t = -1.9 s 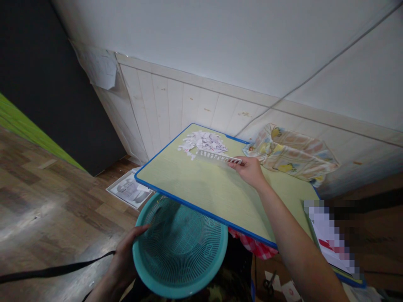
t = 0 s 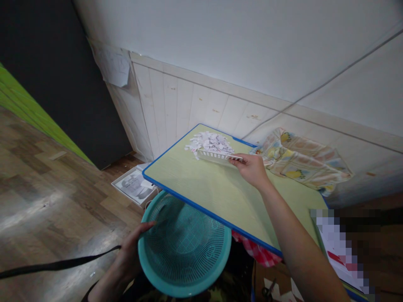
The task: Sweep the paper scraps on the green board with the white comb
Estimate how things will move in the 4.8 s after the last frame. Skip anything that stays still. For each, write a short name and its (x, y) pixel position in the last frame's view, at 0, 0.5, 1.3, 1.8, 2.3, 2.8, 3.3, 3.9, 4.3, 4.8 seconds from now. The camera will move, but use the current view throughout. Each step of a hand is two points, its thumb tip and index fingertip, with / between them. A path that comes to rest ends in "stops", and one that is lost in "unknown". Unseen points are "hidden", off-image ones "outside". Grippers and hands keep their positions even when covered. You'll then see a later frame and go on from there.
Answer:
white slotted comb: (220, 158) (221, 158) (224, 159) (228, 157) (227, 158) (224, 159) (224, 158) (224, 174) (236, 195) (238, 217)
right hand: (231, 161)/(227, 157) (232, 161)/(228, 157) (235, 162)/(231, 159) (239, 162)/(237, 160) (237, 163)/(234, 161) (233, 164)/(231, 162) (233, 163)/(231, 162) (237, 178)/(234, 176) (251, 203)/(245, 201) (253, 223)/(242, 219)

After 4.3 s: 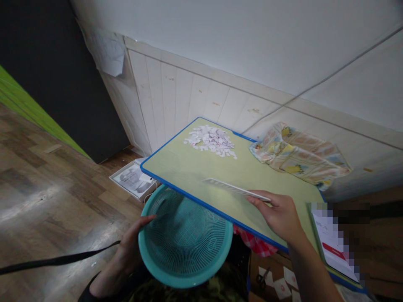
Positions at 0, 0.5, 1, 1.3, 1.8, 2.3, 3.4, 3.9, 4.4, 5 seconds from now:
white slotted comb: (236, 190) (238, 211) (228, 187) (225, 192) (221, 187) (219, 206) (231, 157) (238, 147) (233, 151) (234, 152)
teal plastic basket: (186, 235) (187, 234) (186, 233) (184, 232) (183, 228) (179, 229) (179, 233) stops
left hand: (158, 218)/(159, 217) (157, 217)/(161, 219) (156, 217)/(162, 218) (153, 218)/(159, 219) (151, 215)/(158, 217) (149, 215)/(153, 215) (153, 217)/(155, 215) stops
right hand: (251, 197)/(244, 195) (253, 217)/(241, 212) (243, 196)/(237, 193) (239, 200)/(230, 197) (235, 196)/(228, 193) (240, 207)/(229, 203) (238, 162)/(238, 164) (247, 151)/(247, 152) (242, 154)/(242, 155) (245, 154)/(245, 154)

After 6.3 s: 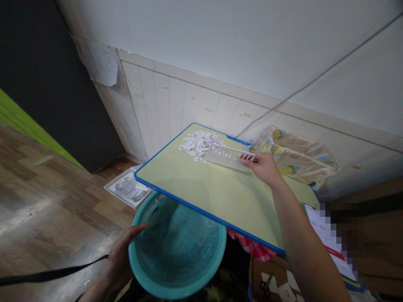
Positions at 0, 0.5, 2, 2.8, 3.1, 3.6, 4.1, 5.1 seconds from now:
white slotted comb: (230, 158) (231, 159) (220, 158) (221, 157) (223, 160) stops
right hand: (239, 161)/(239, 161) (242, 162)/(241, 162) (230, 161)/(230, 161) (232, 160)/(231, 161) (232, 163)/(231, 162) (231, 161)/(229, 160) (234, 162)/(232, 160) (234, 163)/(232, 162)

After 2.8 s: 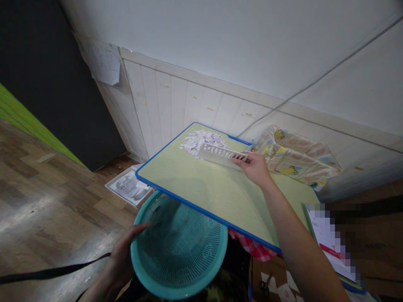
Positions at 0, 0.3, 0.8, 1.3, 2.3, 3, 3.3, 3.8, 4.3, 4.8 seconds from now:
white slotted comb: (223, 157) (224, 159) (222, 158) (225, 159) (225, 160) (227, 159) (228, 159) (232, 160) (227, 162) (224, 165)
right hand: (233, 160)/(233, 161) (234, 162)/(232, 162) (233, 161)/(231, 160) (235, 161)/(233, 160) (236, 163)/(234, 161) (238, 162)/(237, 161) (238, 162)/(236, 161) (242, 162)/(241, 161) (235, 165)/(235, 164) (234, 172)/(233, 171)

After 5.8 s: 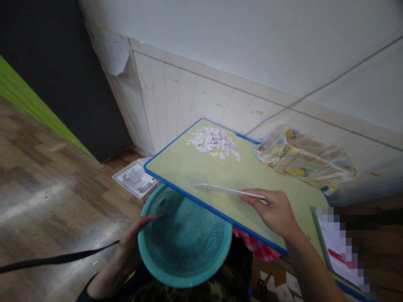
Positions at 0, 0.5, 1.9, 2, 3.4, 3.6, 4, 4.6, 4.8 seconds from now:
white slotted comb: (230, 191) (229, 209) (230, 185) (230, 176) (231, 166) (227, 156) (233, 142) (204, 138) (219, 140)
left hand: (158, 218)/(159, 218) (156, 218)/(159, 217) (154, 215)/(157, 216) (153, 215)/(156, 217) (159, 217)/(161, 217) (160, 218)/(161, 218) (161, 219)/(160, 220) (159, 217)/(163, 207) (159, 218)/(163, 207)
right hand: (244, 196)/(238, 194) (244, 214)/(233, 211) (243, 193)/(240, 190) (243, 184)/(240, 182) (241, 175)/(238, 173) (235, 163)/(233, 163) (241, 147)/(240, 147) (212, 145)/(217, 152) (228, 145)/(232, 151)

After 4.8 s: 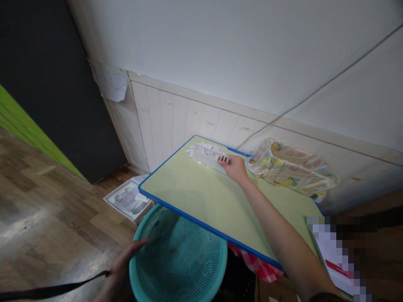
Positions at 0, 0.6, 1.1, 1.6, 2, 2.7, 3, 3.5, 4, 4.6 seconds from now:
white slotted comb: (211, 157) (225, 155) (222, 160) (228, 163) (222, 158) (223, 161) (223, 156) (206, 147) (215, 156) (209, 153)
right hand: (220, 161)/(223, 166) (233, 158)/(232, 160) (230, 162)/(230, 163) (237, 164)/(237, 163) (230, 161)/(230, 160) (233, 162)/(233, 161) (233, 159)/(234, 159) (214, 152)/(213, 151) (223, 158)/(224, 157) (216, 156)/(218, 157)

